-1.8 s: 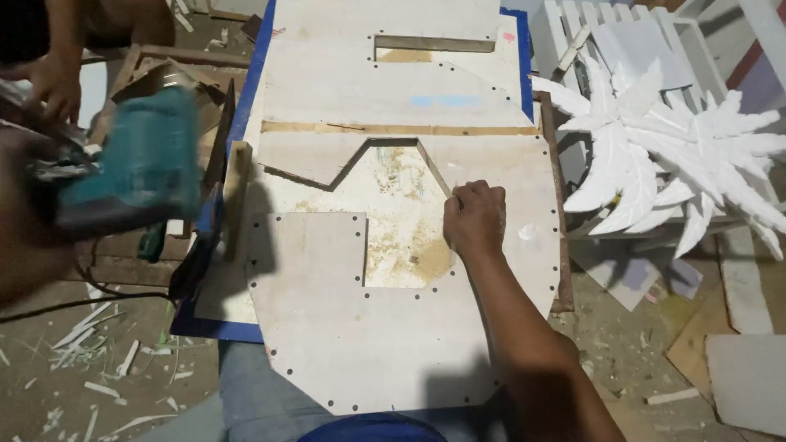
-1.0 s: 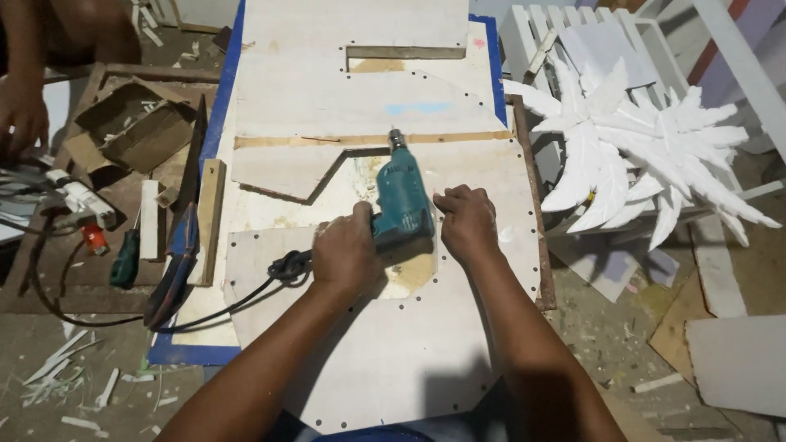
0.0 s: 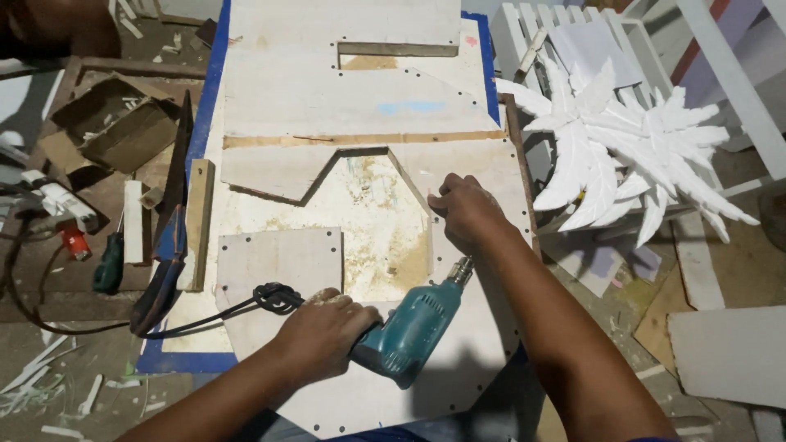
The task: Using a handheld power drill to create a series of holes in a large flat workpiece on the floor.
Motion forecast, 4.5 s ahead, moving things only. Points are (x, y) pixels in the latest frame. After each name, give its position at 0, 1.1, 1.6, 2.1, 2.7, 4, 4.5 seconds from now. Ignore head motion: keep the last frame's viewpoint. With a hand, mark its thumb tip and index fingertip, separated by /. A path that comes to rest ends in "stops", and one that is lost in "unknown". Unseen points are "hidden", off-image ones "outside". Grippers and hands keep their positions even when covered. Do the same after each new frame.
teal corded power drill: (413, 331) (419, 327) (489, 293) (487, 291) (498, 288) (489, 281) (489, 281)
short thin wooden strip: (409, 179) (422, 199) (426, 201) (426, 200) (423, 194) (408, 175) (404, 168)
left hand: (348, 343)/(376, 322) (403, 184)/(412, 161) (380, 149)/(407, 146) (419, 186)/(427, 165) (423, 202)/(426, 164) (421, 182)/(380, 158) (416, 169)/(386, 150)
right hand: (435, 202)/(441, 201) (337, 349)/(320, 333) (447, 354)/(422, 344) (490, 336)/(498, 308) (524, 321)/(493, 307) (511, 221)/(531, 203) (427, 201)/(431, 191)

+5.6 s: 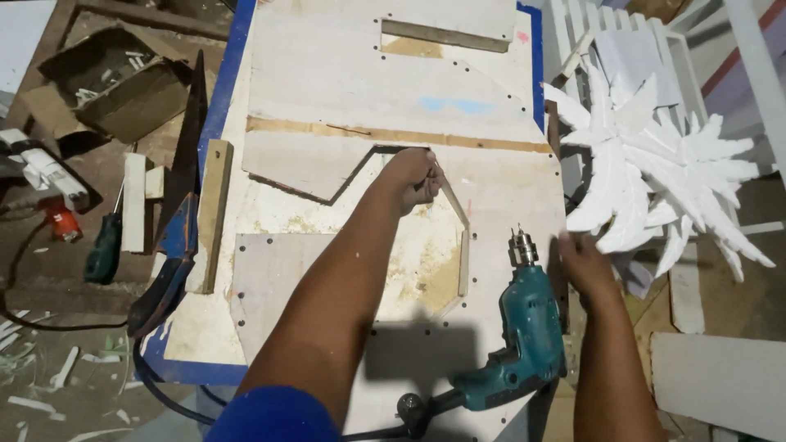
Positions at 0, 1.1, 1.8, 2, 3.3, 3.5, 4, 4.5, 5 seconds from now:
left hand: (430, 153)/(437, 169) (427, 162)/(418, 167) (454, 177)/(468, 196) (464, 209)/(463, 201) (470, 208)/(476, 211) (468, 209)/(475, 219) (465, 213)/(465, 214) (473, 223)/(465, 211) (476, 217)/(465, 210)
right hand: (549, 234)/(565, 237) (574, 245)/(561, 257) (594, 236)/(581, 254) (592, 238)/(580, 254) (584, 239)/(570, 258) (581, 240)/(570, 258) stops

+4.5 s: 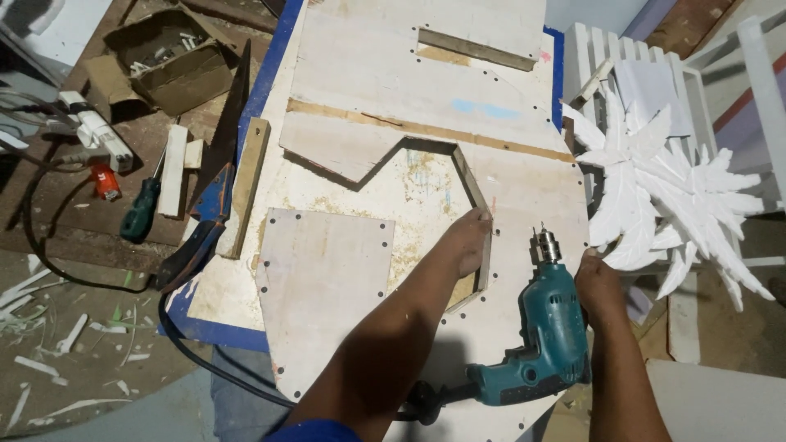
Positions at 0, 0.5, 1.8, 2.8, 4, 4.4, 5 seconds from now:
left hand: (492, 222)/(484, 213) (495, 217)/(483, 212) (484, 216)/(489, 215) (487, 217)/(487, 217) (479, 210)/(477, 216) (485, 206)/(485, 213) (489, 205)/(489, 210)

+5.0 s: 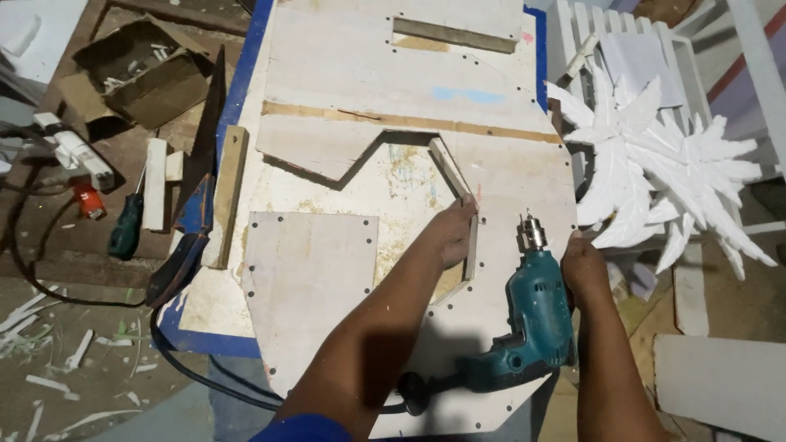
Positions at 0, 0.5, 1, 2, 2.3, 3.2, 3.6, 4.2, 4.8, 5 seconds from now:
teal corded power drill: (538, 313) (538, 313) (538, 313) (550, 315) (603, 304) (591, 193) (584, 186) (572, 175) (566, 156) (568, 154)
right hand: (580, 231)/(570, 247) (578, 232)/(569, 246) (568, 238)/(561, 256) (538, 354)/(524, 328) (599, 360)/(580, 334) (612, 228)/(614, 219) (603, 219)/(605, 208) (594, 217)/(593, 211) (589, 186)/(590, 193) (590, 188)/(594, 195)

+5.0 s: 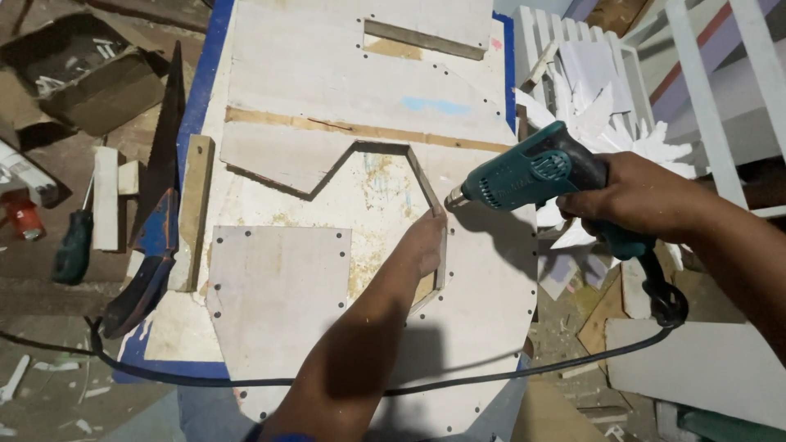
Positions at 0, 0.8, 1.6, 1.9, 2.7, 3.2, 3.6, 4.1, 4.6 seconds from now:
teal corded power drill: (542, 172) (532, 177) (544, 185) (546, 182) (545, 182) (571, 179) (593, 202) (592, 204) (575, 203)
right hand: (563, 206)/(566, 212) (557, 208)/(558, 210) (569, 220)/(572, 221) (569, 219)/(575, 222) (569, 220)/(573, 220) (592, 219)/(593, 214) (616, 240)/(621, 248) (614, 244)/(622, 252) (598, 241)/(603, 244)

